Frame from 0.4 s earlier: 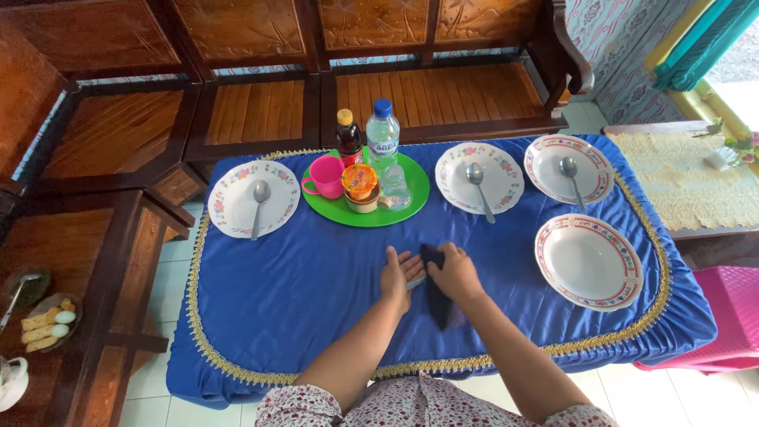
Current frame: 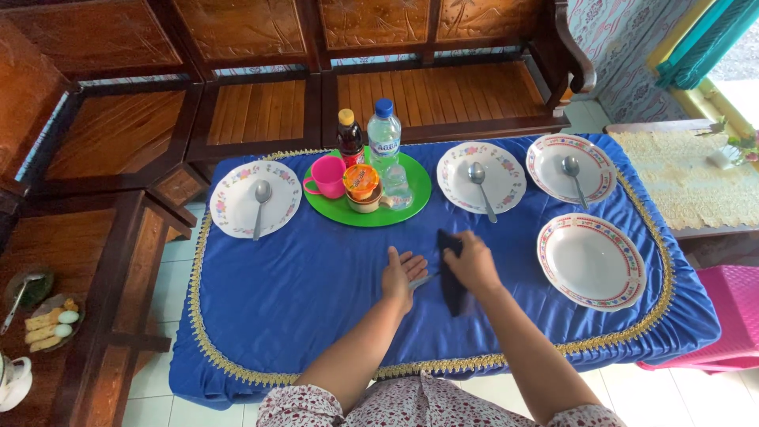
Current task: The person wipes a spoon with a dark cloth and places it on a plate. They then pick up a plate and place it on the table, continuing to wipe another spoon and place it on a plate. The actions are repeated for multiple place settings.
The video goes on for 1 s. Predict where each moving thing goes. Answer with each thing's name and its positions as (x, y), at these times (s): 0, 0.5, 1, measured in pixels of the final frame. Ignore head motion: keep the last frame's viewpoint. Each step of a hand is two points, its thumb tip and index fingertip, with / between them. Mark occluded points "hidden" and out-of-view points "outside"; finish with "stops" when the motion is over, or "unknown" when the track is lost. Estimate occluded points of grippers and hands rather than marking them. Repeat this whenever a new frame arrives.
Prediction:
dark cloth: (451, 274) (431, 292) (456, 282)
right hand: (446, 250)/(454, 238) (424, 271)/(435, 258) (453, 259)/(465, 249)

